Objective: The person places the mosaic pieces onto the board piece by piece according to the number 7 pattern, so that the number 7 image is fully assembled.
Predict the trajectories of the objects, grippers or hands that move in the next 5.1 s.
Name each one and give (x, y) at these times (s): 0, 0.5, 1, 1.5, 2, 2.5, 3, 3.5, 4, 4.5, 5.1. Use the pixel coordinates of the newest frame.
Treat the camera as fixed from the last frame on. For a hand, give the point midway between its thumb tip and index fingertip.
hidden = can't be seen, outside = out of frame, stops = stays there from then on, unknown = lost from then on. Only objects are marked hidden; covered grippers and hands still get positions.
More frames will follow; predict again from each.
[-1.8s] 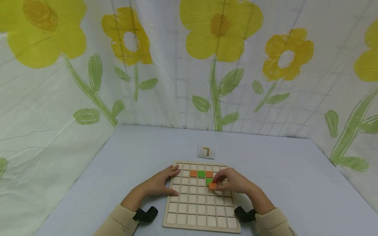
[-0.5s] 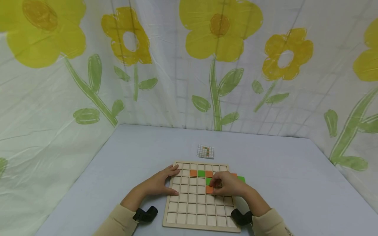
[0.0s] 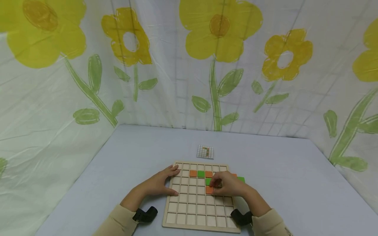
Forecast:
green square mosaic tile: (242, 179) (241, 179) (241, 179) (241, 180) (241, 179) (241, 177) (234, 180) (221, 187) (212, 193) (211, 196) (210, 199)
right hand: (208, 191) (226, 181) (238, 178) (240, 180) (240, 181) (241, 179) (233, 181) (219, 188) (211, 193) (209, 197) (209, 200)

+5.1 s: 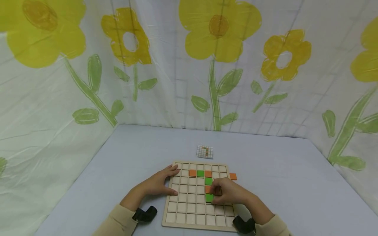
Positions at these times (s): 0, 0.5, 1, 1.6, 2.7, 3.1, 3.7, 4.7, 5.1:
orange square mosaic tile: (233, 176) (233, 176) (233, 176) (233, 176) (234, 177) (234, 177) (224, 183) (210, 207) (210, 208)
right hand: (208, 200) (209, 198) (224, 179) (232, 176) (233, 178) (233, 178) (222, 184) (208, 208) (208, 210)

